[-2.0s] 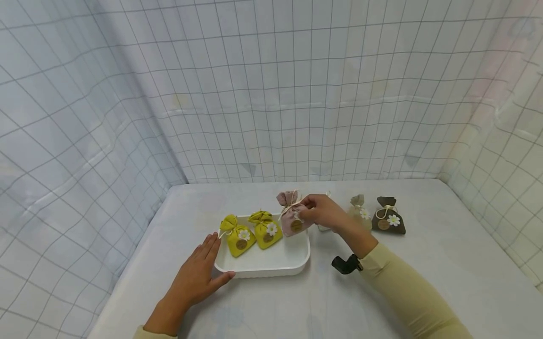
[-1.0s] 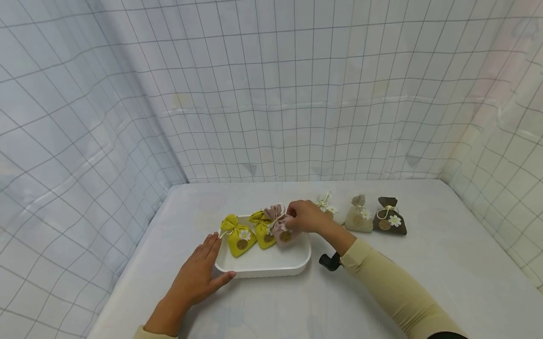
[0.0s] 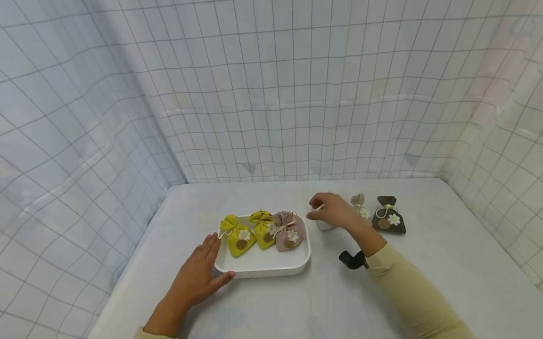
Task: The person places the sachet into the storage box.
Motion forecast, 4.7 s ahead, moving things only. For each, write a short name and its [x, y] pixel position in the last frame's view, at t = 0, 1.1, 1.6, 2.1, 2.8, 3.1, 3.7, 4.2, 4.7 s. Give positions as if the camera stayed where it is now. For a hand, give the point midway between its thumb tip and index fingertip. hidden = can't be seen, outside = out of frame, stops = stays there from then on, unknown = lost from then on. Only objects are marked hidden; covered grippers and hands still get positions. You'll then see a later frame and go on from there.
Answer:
dark brown sachet: [389, 218] [389, 218] [388, 217] [388, 217] [389, 210] [386, 207] [367, 202] [343, 199] [321, 206]
right hand: [300, 211] [386, 210] [385, 218] [386, 219] [386, 212] [383, 207] [366, 203] [342, 201] [320, 206]

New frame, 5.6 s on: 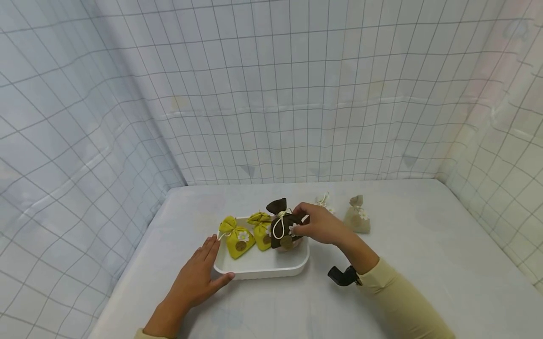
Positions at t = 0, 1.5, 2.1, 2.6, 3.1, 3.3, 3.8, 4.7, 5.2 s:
dark brown sachet: [284, 227] [241, 254] stops
right hand: [283, 225] [240, 256] [251, 242] [301, 211] [342, 205] [354, 206] [358, 210] [352, 214] [351, 212]

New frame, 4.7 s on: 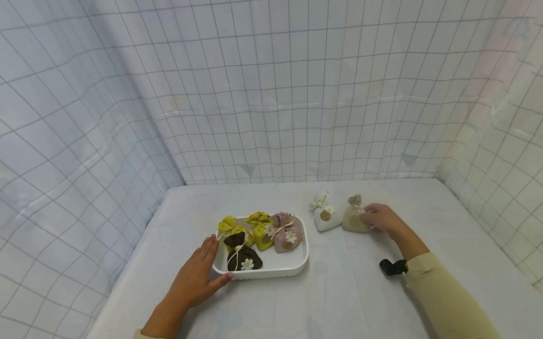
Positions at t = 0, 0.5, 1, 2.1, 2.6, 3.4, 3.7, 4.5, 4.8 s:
beige sachet: [356, 217] [354, 216] [353, 215] [327, 208] [310, 211] [289, 224] [282, 232] [271, 248] [267, 251]
right hand: [352, 214] [350, 212] [350, 211] [324, 204] [308, 205] [286, 217] [279, 223] [268, 241] [264, 246]

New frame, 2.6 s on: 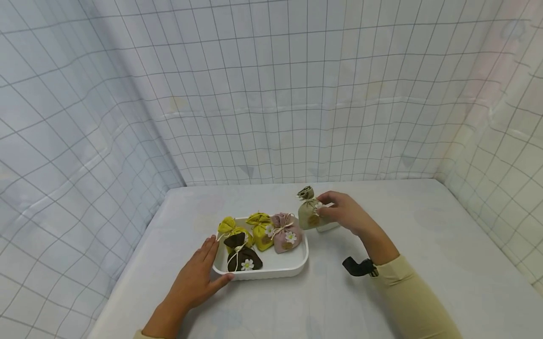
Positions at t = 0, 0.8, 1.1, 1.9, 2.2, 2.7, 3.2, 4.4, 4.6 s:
beige sachet: [310, 211] [288, 224] [282, 232] [271, 248] [267, 252] stops
right hand: [307, 206] [285, 217] [278, 223] [268, 241] [264, 246] [261, 250] [261, 252] [315, 205] [322, 204]

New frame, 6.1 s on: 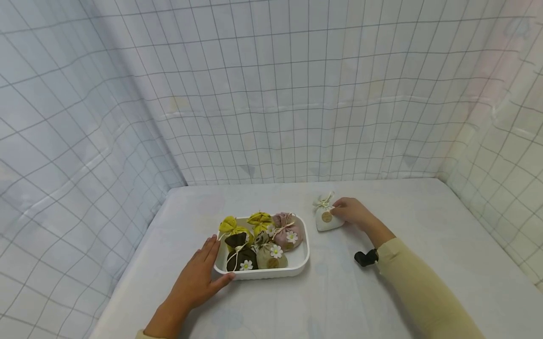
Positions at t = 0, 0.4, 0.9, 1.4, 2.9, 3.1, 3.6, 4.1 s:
white sachet: [326, 216] [327, 217] [325, 218] [319, 216] [288, 238] [286, 241] [282, 245] [280, 248]
right hand: [322, 210] [324, 210] [322, 211] [316, 210] [285, 229] [283, 233] [277, 238] [276, 241]

